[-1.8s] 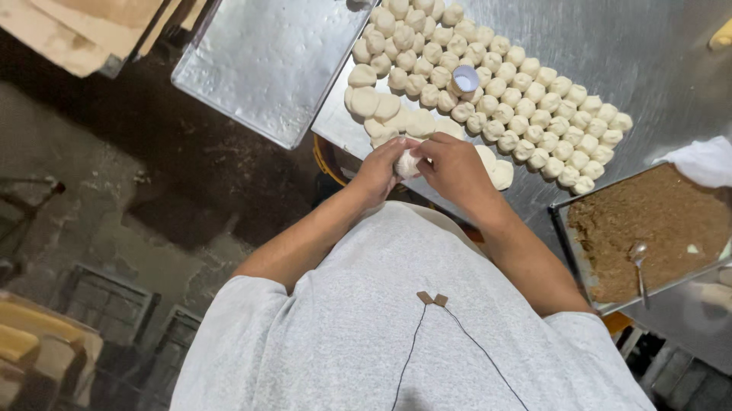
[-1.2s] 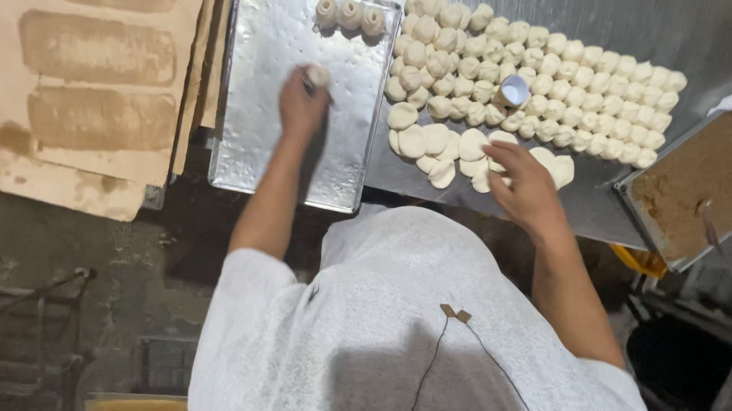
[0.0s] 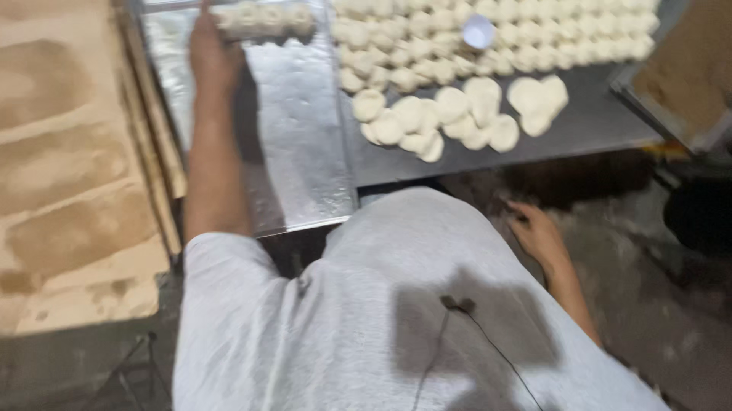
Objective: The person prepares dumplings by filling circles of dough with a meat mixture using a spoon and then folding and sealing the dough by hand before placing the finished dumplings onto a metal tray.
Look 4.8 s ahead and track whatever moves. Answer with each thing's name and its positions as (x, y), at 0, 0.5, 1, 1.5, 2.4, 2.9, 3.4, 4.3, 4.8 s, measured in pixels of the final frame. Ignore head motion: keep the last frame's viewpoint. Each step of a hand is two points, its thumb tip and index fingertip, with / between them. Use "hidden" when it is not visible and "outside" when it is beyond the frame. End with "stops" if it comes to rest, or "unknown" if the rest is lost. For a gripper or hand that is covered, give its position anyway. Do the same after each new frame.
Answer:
pleated dumpling in paper liner: (229, 23) (256, 33) (256, 33) (256, 33) (256, 33) hidden hidden hidden hidden
dough round / dumpling: (535, 120) (547, 144) (549, 157) (711, 187) (678, 204) (622, 176) (515, 166) (610, 182) (617, 186)
metal spoon: (719, 98) (719, 98) (719, 98) (719, 98) hidden hidden hidden (650, 156) (624, 163)
left hand: (229, 37)/outside (327, 119)/(314, 93) (475, 177)/(473, 159) (643, 165)/(645, 159) (602, 190)/(608, 181) (572, 179)/(588, 166) (499, 168)/(495, 152) (583, 180)/(582, 158) (587, 182)/(588, 166)
right hand: (505, 219)/(507, 200) (537, 142)/(544, 127) (523, 155)/(522, 150) (659, 193)/(677, 169) (624, 205)/(653, 179) unknown

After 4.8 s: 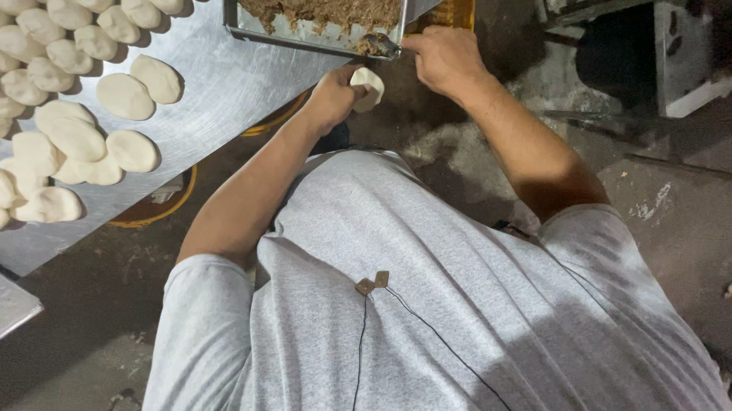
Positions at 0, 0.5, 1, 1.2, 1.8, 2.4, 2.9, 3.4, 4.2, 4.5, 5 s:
dough round / dumpling: (366, 88) (284, 103) (318, 53) (326, 44) (337, 48) (285, 79) (294, 89) (289, 91) (299, 90) (317, 83) (312, 72)
metal spoon: (391, 46) (367, 30) (353, 23) (357, 35) (381, 50) outside (398, 45) stops
left hand: (368, 89)/(368, 67) (281, 99)/(281, 86) (287, 37)/(315, 33) (292, 36)/(324, 31) (340, 42)/(331, 22) (293, 84)/(276, 49) (296, 102)/(286, 59) (295, 100)/(283, 59) (300, 102)/(283, 46) (300, 98)/(277, 31) (303, 83)/(249, 3)
right hand: (421, 54)/(404, 44) (386, 30)/(370, 19) (399, 34)/(374, 20) (399, 47)/(376, 29) (411, 67)/(392, 44) (416, 5)/outside (335, 105)/(315, 62) (324, 111)/(312, 82) (335, 95)/(323, 71) (340, 97)/(323, 62) (328, 87)/(304, 51)

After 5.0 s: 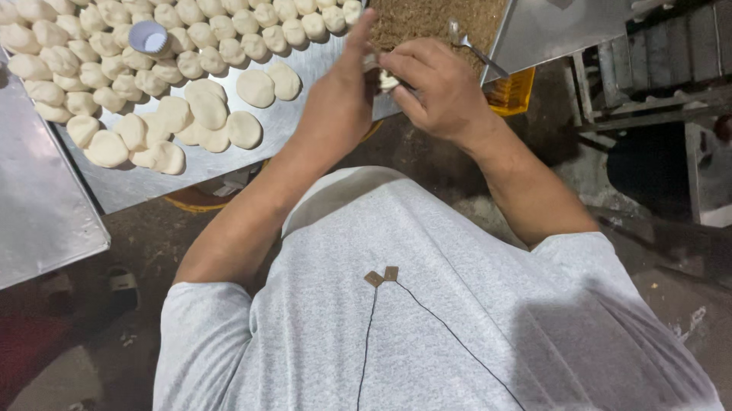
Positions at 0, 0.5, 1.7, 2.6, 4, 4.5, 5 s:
dough round / dumpling: (385, 78) (367, 76) (375, 79) (323, 94) (410, 115) (400, 122) (330, 123)
left hand: (371, 91)/(355, 18) (349, 86)/(341, 22) (358, 88)/(353, 39) (301, 99)/(302, 83) (426, 107)/(398, 92) (429, 126)/(385, 100) (364, 143)/(321, 97)
right hand: (396, 91)/(386, 58) (384, 88)/(375, 61) (388, 89)/(386, 67) (349, 102)/(342, 93) (422, 116)/(417, 103) (417, 122)/(417, 108) (362, 120)/(358, 106)

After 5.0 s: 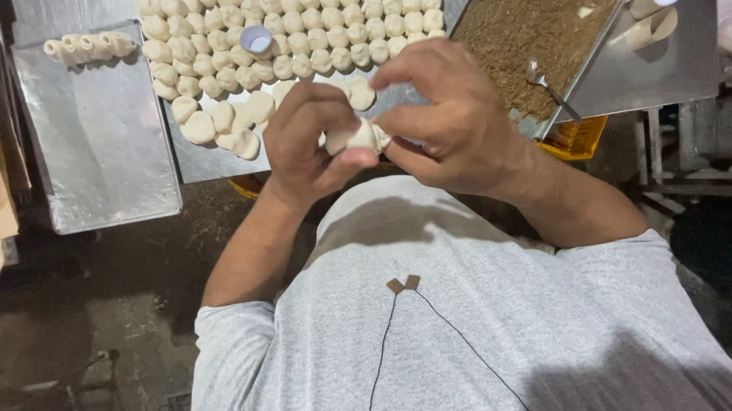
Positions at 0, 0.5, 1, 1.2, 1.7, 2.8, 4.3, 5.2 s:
dough round / dumpling: (356, 138) (311, 136) (311, 141) (331, 139) (374, 181) (246, 178) (288, 153) (279, 120)
left hand: (384, 161)/(351, 114) (336, 147)/(309, 118) (338, 156)/(310, 117) (335, 174)/(316, 112) (410, 239)/(345, 156) (278, 229)/(222, 162) (325, 204)/(261, 136) (257, 120)/(251, 106)
right hand: (386, 139)/(384, 126) (341, 143)/(344, 128) (344, 143)/(346, 129) (357, 142)/(354, 122) (395, 166)/(387, 153) (278, 178)/(267, 163) (308, 147)/(305, 131) (298, 110)/(290, 100)

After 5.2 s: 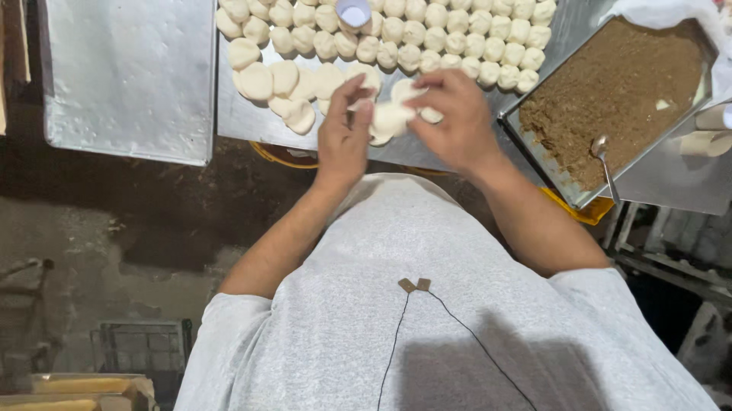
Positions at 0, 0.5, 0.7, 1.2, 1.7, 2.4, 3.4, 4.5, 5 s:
dough round / dumpling: (390, 118) (416, 26) outside (437, 84) (451, 43) (358, 114) (203, 85) outside outside
flat dough round: (432, 112) (432, 112) (432, 112) (432, 112) (432, 112) (432, 112) (432, 112) (432, 112) (416, 120)
stack of white paper liners: (353, 13) (353, 13) (353, 13) (419, 73) (390, 31) (425, 83) stops
left hand: (371, 109)/(365, 87) (274, 118)/(276, 107) (297, 107)/(299, 98) (416, 51)/(446, 63) outside (353, 81)/(366, 75) (228, 97)/(213, 77) outside (219, 126)/(212, 108)

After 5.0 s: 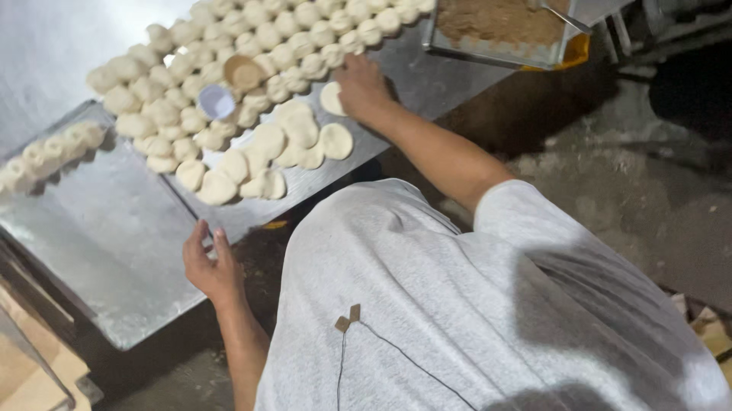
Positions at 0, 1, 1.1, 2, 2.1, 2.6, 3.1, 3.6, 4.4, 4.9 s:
flat dough round: (356, 87) (470, 89) (483, 94) (460, 90) (431, 100) (412, 114) (398, 119) stops
metal spoon: (563, 16) hidden hidden outside (560, 0) (497, 3) (507, 0) outside (502, 23) (528, 29)
left hand: (220, 229)/(203, 220) (477, 103)/(479, 82) (490, 102)/(496, 80) (457, 98)/(464, 78) (433, 105)/(433, 85) (416, 111)/(414, 101) (402, 114)/(401, 104) stops
right hand: (345, 91)/(343, 81) (501, 99)/(506, 57) (506, 99)/(514, 53) (590, 4)/outside (583, 4)/outside (531, 13)/(519, 0) (529, 11)/outside outside (539, 33)/(523, 21) (553, 35)/(541, 21)

